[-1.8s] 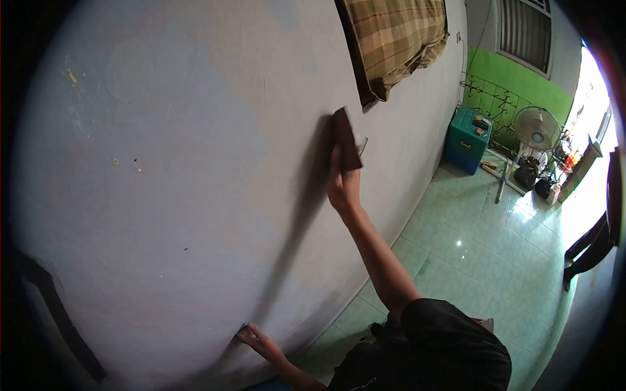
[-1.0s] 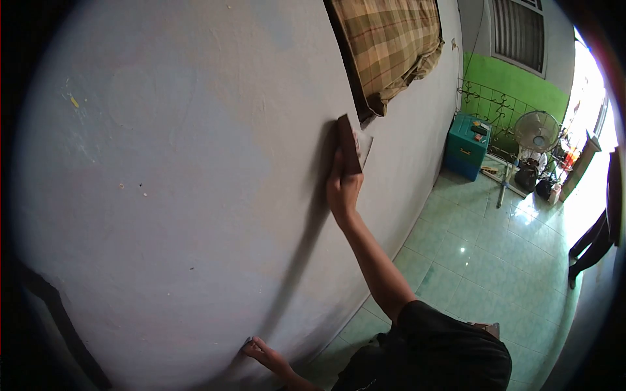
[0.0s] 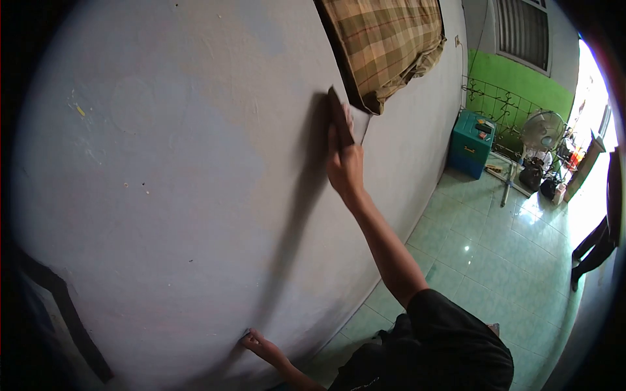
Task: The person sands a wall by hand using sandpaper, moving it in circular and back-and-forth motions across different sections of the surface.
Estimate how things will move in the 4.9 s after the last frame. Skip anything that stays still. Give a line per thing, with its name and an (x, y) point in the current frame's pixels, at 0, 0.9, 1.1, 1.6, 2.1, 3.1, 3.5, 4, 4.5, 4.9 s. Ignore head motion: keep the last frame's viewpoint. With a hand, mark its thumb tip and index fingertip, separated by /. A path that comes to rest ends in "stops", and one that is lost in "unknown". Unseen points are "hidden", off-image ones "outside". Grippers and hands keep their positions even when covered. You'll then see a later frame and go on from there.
sheet of brown sandpaper with white backing: (345, 118) (330, 92) (338, 110) (336, 83) (333, 48) (338, 87) (335, 86) (340, 118) (341, 108) (338, 107)
left hand: (251, 328)/(251, 330) (302, 276)/(295, 273) (316, 267)/(306, 265) (323, 257)/(308, 257) (322, 256)/(307, 257) (320, 256)/(307, 259) (316, 255)/(304, 261) (316, 251)/(304, 260) stops
right hand: (335, 127)/(342, 102) (327, 120)/(313, 89) (338, 136)/(321, 111) (334, 107)/(316, 80) (327, 68)/(315, 34) (333, 111)/(322, 79) (334, 113)/(320, 80) (344, 147)/(323, 110) (339, 133)/(323, 106) (339, 132)/(320, 107)

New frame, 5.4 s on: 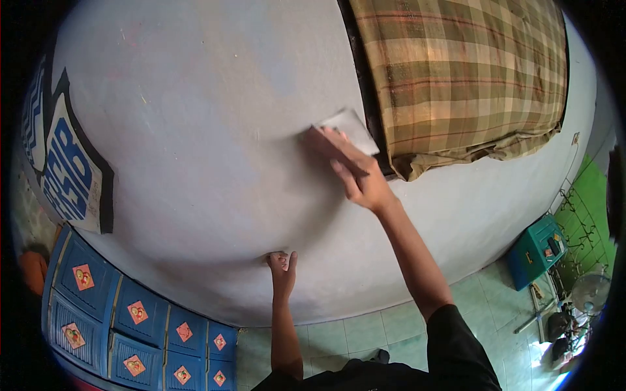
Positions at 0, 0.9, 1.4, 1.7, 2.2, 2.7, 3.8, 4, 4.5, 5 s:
sheet of brown sandpaper with white backing: (344, 140) (330, 176) (317, 179) (296, 163) (297, 174) (294, 163) (285, 158) (287, 167) (281, 143) (255, 112)
left hand: (294, 252)/(285, 254) (259, 276)/(239, 268) (269, 272)/(247, 261) (271, 271)/(245, 260) (270, 273)/(248, 261) (272, 273)/(246, 261) stops
right hand: (336, 162)/(323, 132) (321, 198)/(313, 165) (299, 193)/(293, 166) (291, 184)/(270, 148) (291, 189)/(272, 160) (291, 176)/(269, 150) (280, 182)/(260, 147) (282, 173)/(268, 154) (271, 160)/(258, 134) (247, 127)/(231, 98)

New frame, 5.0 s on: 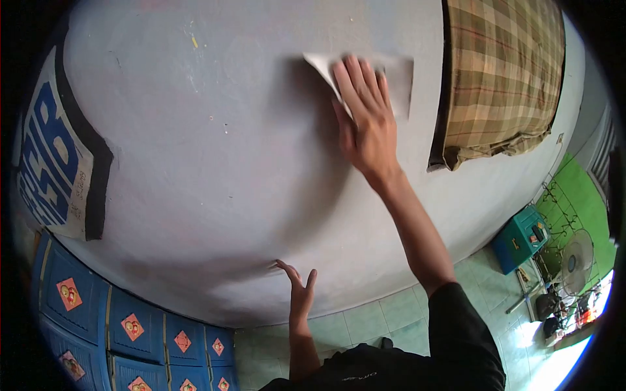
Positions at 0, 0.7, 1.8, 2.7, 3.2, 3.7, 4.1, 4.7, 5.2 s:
sheet of brown sandpaper with white backing: (364, 86) (350, 103) (354, 67) (346, 94) (371, 79) (381, 61) (383, 53) (392, 62) (402, 68)
right hand: (344, 101)/(339, 63) (342, 129)/(328, 80) (340, 97)/(332, 39) (338, 121)/(332, 67) (352, 92)/(353, 53) (362, 73)/(360, 34) (363, 62)/(364, 23) (368, 73)/(372, 36) (385, 74)/(385, 40)

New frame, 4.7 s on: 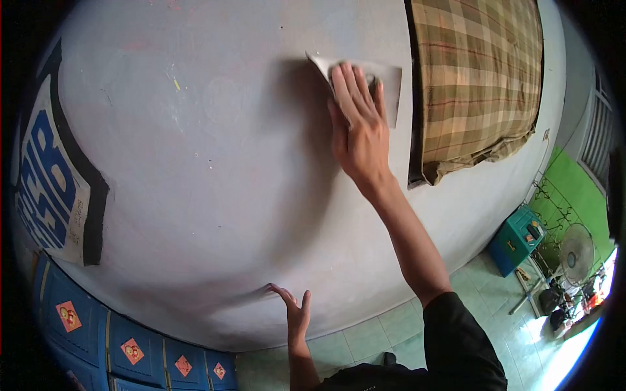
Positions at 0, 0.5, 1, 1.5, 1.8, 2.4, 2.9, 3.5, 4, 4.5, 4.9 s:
sheet of brown sandpaper with white backing: (359, 90) (369, 95) (390, 39) (377, 25) (378, 34) (382, 9) (396, 18) (398, 20) (397, 36) outside outside
left hand: (308, 291)/(271, 283) (307, 291)/(271, 284) (310, 291)/(272, 283) (312, 290)/(272, 283) (309, 291)/(272, 283) (313, 289)/(273, 283) (310, 289)/(273, 284) (311, 284)/(272, 282) (296, 279)/(273, 283) (299, 266)/(271, 282) (297, 265)/(268, 281)
right hand: (337, 103)/(338, 67) (354, 102)/(352, 69) (363, 46)/(376, 14) (372, 56)/(364, 40) (372, 54)/(369, 24) (381, 30)/(372, 28) (394, 37)/(383, 21) (395, 39)/(386, 21) (397, 55)/(392, 26) (392, 18)/outside (387, 6)/outside

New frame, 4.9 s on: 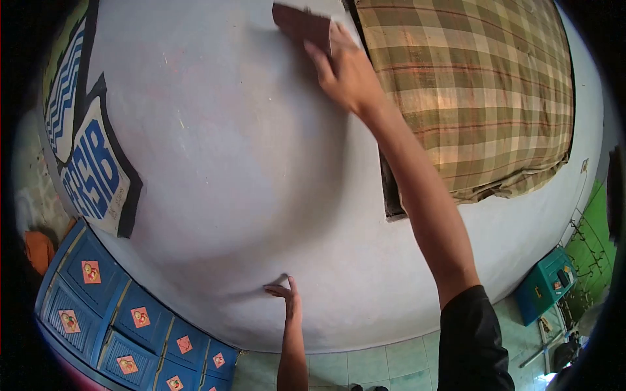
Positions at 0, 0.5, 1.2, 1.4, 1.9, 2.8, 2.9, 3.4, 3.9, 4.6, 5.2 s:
sheet of brown sandpaper with white backing: (307, 28) (310, 7) (310, 58) (316, 104) (339, 224) (314, 261) (311, 271) (293, 248) (274, 235) (273, 238) (290, 256)
left hand: (289, 275)/(265, 284) (286, 268)/(262, 283) (290, 269)/(263, 284) (291, 269)/(264, 285) (292, 269)/(263, 285) (255, 301)/(258, 297) (253, 302)/(256, 299) (249, 298)/(255, 295) (249, 291)/(254, 288) (253, 288)/(256, 290) (255, 289)/(256, 289)
right hand: (314, 46)/(317, 24) (314, 16)/outside (310, 80)/(306, 66) (312, 121)/(302, 96) (342, 244)/(325, 216) (308, 276)/(302, 251) (310, 282)/(303, 259) (291, 265)/(283, 243) (276, 249)/(264, 227) (269, 251)/(262, 228) (287, 262)/(285, 240)

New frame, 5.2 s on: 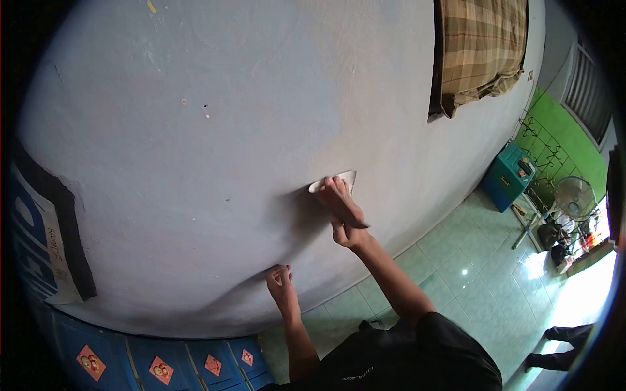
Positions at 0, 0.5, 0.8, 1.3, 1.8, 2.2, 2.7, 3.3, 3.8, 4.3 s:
sheet of brown sandpaper with white backing: (338, 196) (336, 187) (336, 165) (320, 149) (306, 153) (291, 140) (286, 157) (317, 227) (332, 227) (389, 212)
right hand: (333, 206)/(328, 178) (330, 197)/(323, 168) (327, 181)/(322, 151) (315, 169)/(309, 134) (296, 170)/(286, 131) (281, 162)/(271, 120) (278, 175)/(266, 133) (312, 237)/(304, 213) (324, 235)/(321, 217) (372, 208)/(373, 204)

